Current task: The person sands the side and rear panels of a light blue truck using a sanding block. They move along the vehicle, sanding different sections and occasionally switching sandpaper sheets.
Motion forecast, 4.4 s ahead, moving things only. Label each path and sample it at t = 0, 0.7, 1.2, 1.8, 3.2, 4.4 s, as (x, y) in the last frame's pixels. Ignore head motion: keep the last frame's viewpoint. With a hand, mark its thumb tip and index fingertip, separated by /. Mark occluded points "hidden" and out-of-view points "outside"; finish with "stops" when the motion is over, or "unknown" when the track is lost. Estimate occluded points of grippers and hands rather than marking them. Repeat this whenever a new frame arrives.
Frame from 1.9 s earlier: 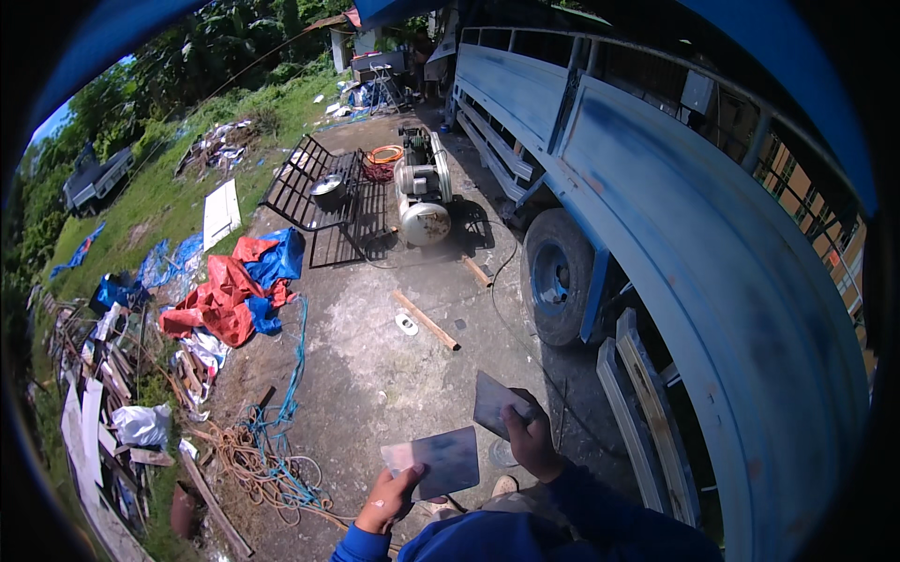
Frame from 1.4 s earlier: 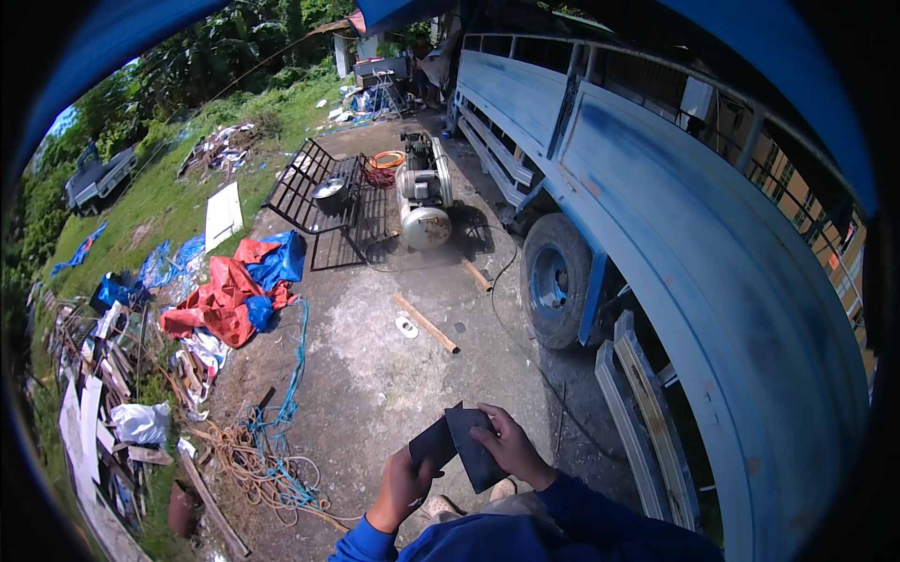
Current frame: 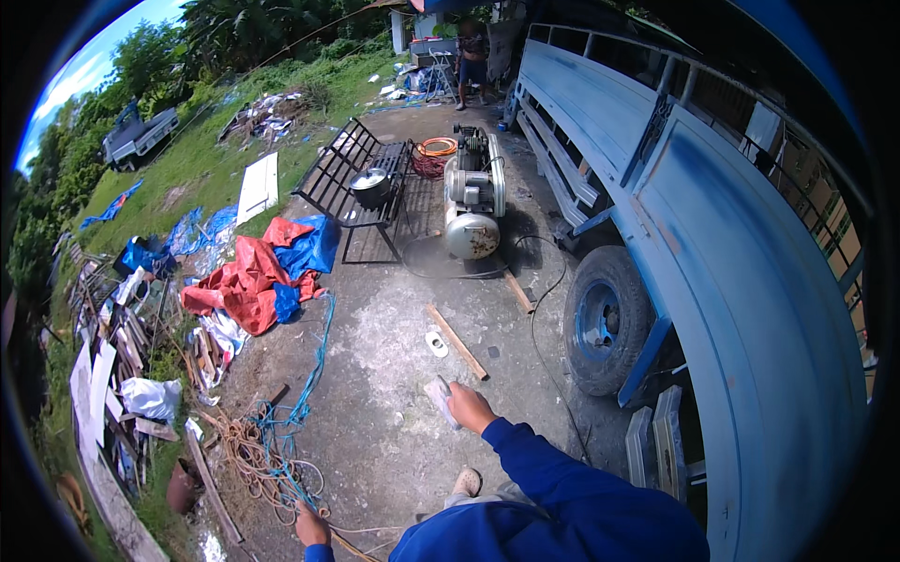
long metal putty spreader: (440, 400) (387, 365) (381, 339) (370, 311) (375, 332) (372, 333)
short metal putty spreader: hidden (398, 391) (426, 324) (342, 339) (334, 357) (348, 357)
left hand: (301, 519)/(294, 512) (389, 391)/(396, 385) (372, 371)/(385, 363) (368, 351)/(373, 303) (367, 373)/(382, 328) (374, 372)/(379, 326)
right hand: (439, 400)/(439, 395) (403, 381)/(393, 382) (418, 340)/(421, 319) (356, 351)/(348, 325) (352, 365)/(343, 339) (361, 357)/(364, 338)

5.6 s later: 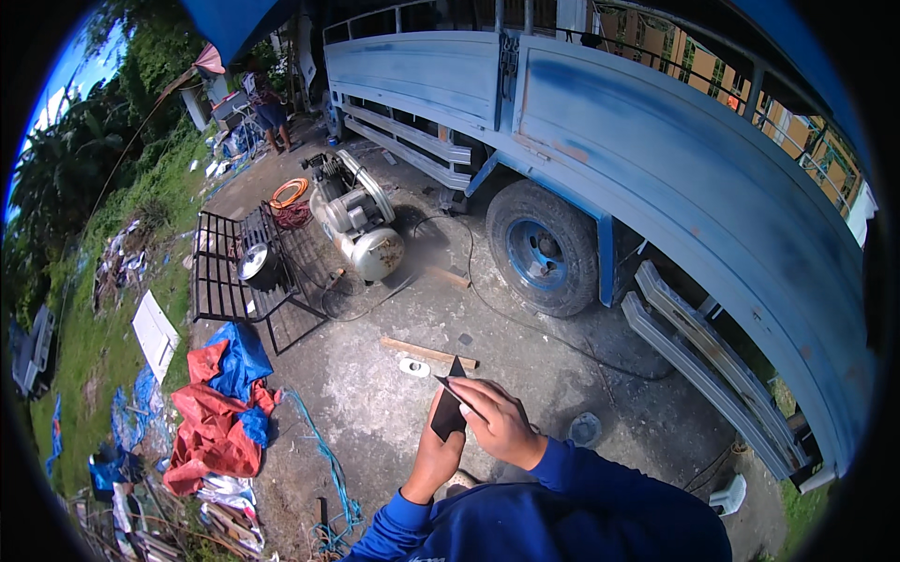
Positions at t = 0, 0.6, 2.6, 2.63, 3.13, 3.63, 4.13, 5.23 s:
long metal putty spreader: (449, 403) (441, 434) (635, 450) (643, 454) (737, 463) (770, 447) (787, 458) (818, 459)
short metal putty spreader: (457, 393) (478, 401) (685, 425) (701, 435) (758, 464) (787, 442) (803, 479) (810, 475)
left hand: (462, 426)/(449, 389) (414, 424)/(429, 417) (631, 467)/(633, 461) (636, 470)/(641, 462) (731, 475)/(730, 468) (760, 462)/(765, 455) (791, 452)/(791, 450) (818, 459)/(819, 455)
right hand: (465, 409)/(457, 386) (490, 416)/(483, 394) (691, 438)/(688, 431) (705, 442)/(703, 435) (751, 473)/(762, 456) (785, 451)/(795, 440) (803, 478)/(803, 474) (817, 469)/(816, 470)

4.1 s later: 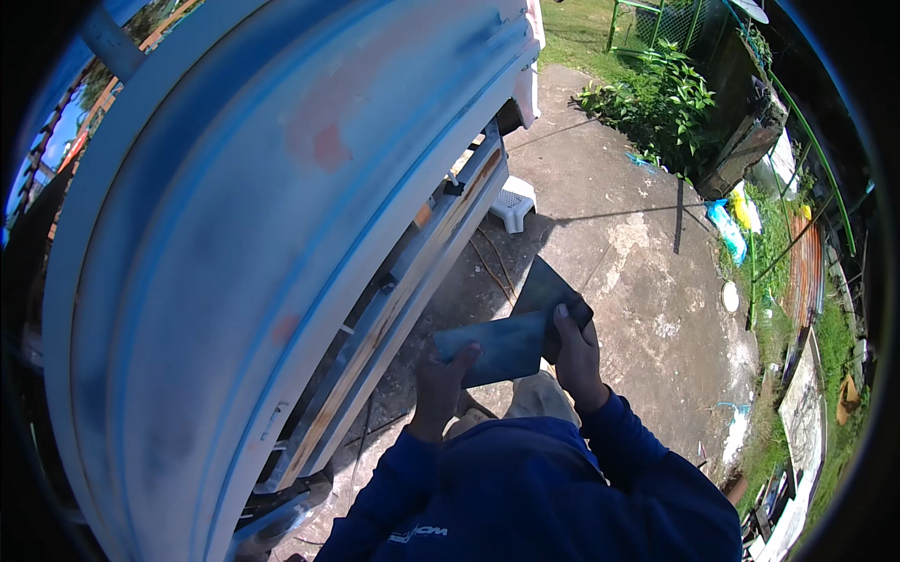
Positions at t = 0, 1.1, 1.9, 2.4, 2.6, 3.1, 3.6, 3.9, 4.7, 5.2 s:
long metal putty spreader: (489, 350) (515, 236) (538, 236) (476, 189) (453, 250) (443, 314) (474, 332) (476, 329) (477, 329) (495, 290)
short metal putty spreader: (551, 302) (538, 220) (580, 220) (516, 187) (494, 228) (408, 63) (389, 88) (369, 126) (595, 273) (500, 267)
left hand: (480, 349)/(474, 327) (516, 242)/(506, 229) (479, 223)/(489, 230) (507, 276)/(482, 259) (489, 287)/(481, 272) (460, 343)/(443, 332) (461, 352)/(452, 340) (474, 344)/(458, 333) (477, 342)/(468, 331) (513, 311)/(498, 296)
right hand: (550, 313)/(538, 295) (532, 198)/(529, 180) (571, 199)/(564, 203) (519, 167)/(507, 168) (488, 207)/(475, 210) (411, 57)/(397, 47) (392, 80)/(374, 75) (376, 119)/(364, 118) (584, 257)/(582, 257) (513, 274)/(497, 287)

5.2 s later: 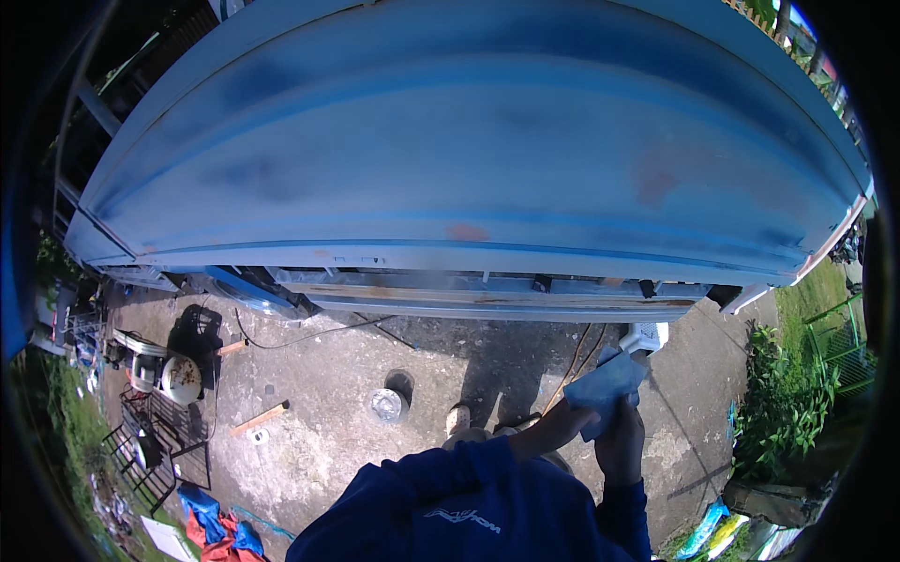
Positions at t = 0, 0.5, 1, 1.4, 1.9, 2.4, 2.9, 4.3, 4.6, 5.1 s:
long metal putty spreader: (605, 389) (548, 402) (544, 380) (534, 417) (549, 405) (528, 407) (527, 409) (529, 440) (524, 398) (549, 449)
short metal putty spreader: (626, 382) (624, 398) (516, 421) (579, 425) (557, 443) (571, 426) (571, 424) (610, 428) (564, 457) (615, 433)
left hand: (597, 415)/(599, 393) (526, 427)/(538, 418) (517, 425)/(540, 395) (526, 429)/(538, 412) (532, 435)/(552, 412) (511, 439)/(529, 419) (507, 440)/(525, 416) (505, 450)/(521, 433) (502, 398)/(514, 381) (534, 446)/(542, 438)
right hand: (627, 397)/(607, 389) (636, 414)/(631, 387) (518, 439)/(533, 408) (573, 420)/(591, 395) (538, 455)/(560, 424) (538, 442)/(565, 416) (539, 436)/(564, 413) (593, 430)/(614, 405) (557, 470)/(588, 450) (643, 423)/(654, 414)

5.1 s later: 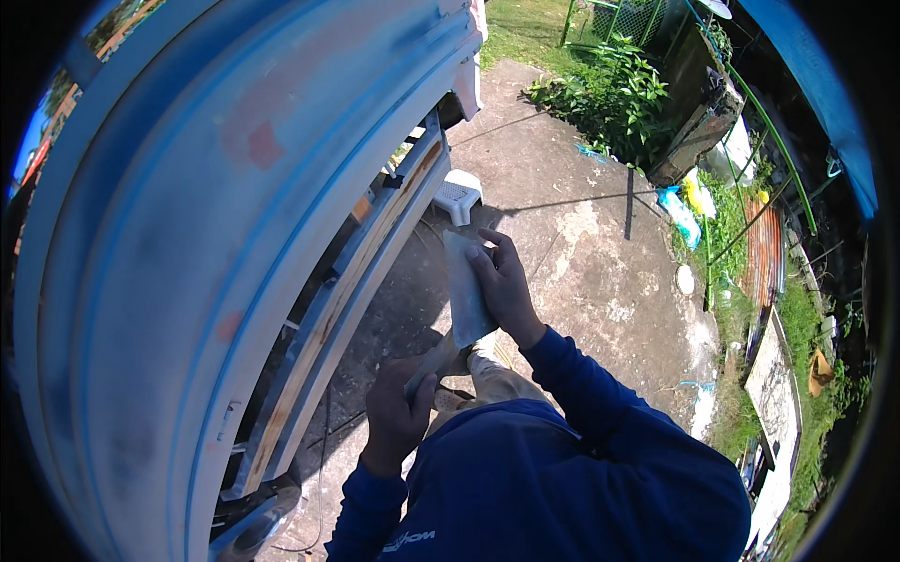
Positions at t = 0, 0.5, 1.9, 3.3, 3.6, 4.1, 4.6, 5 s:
long metal putty spreader: (435, 364) (417, 307) (465, 293) (430, 237) (432, 236) (435, 235) stops
short metal putty spreader: (468, 288) (467, 347) (514, 324) (460, 120) (454, 121) (456, 116) stops
left hand: (422, 377)/(419, 366) (418, 363)/(423, 342) (441, 320)/(450, 303) (410, 219)/(411, 222) (411, 218)/(411, 222) (415, 218)/(415, 221) stops
right hand: (468, 257)/(474, 239) (474, 307)/(454, 310) (515, 287)/(506, 292) (462, 103)/(476, 112) (456, 106)/(474, 112) (457, 103)/(475, 106) stops

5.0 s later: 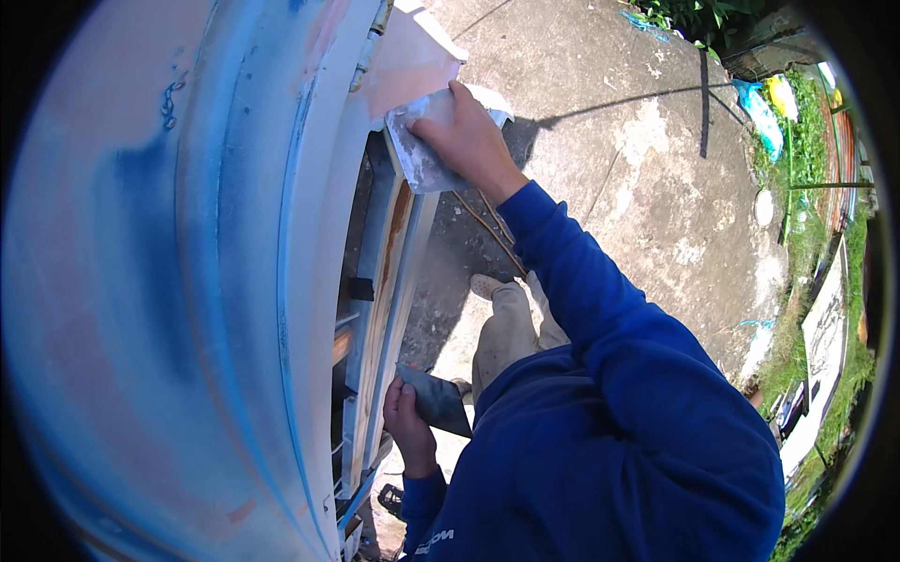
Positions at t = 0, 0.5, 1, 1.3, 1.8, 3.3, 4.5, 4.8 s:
long metal putty spreader: (436, 402) (436, 400) (436, 402) (436, 400) (431, 399) (460, 370) (448, 508) (477, 457)
short metal putty spreader: (425, 142) (415, 139) (421, 140) (409, 148) hidden (448, 295) (468, 466) (421, 417)
left hand: (405, 388)/(409, 368) (406, 386)/(409, 366) (405, 388)/(406, 369) (406, 387)/(408, 367) (390, 376)/(407, 361) (432, 314)/(438, 321) (448, 473)/(459, 458) (425, 434)/(439, 418)
right hand: (415, 125)/(457, 86) (408, 126)/(443, 74) (414, 127)/(459, 79) (403, 136)/(451, 86) (582, 227)/(580, 218) (423, 173)/(415, 152) (501, 458)/(505, 451) (478, 517)/(460, 479)

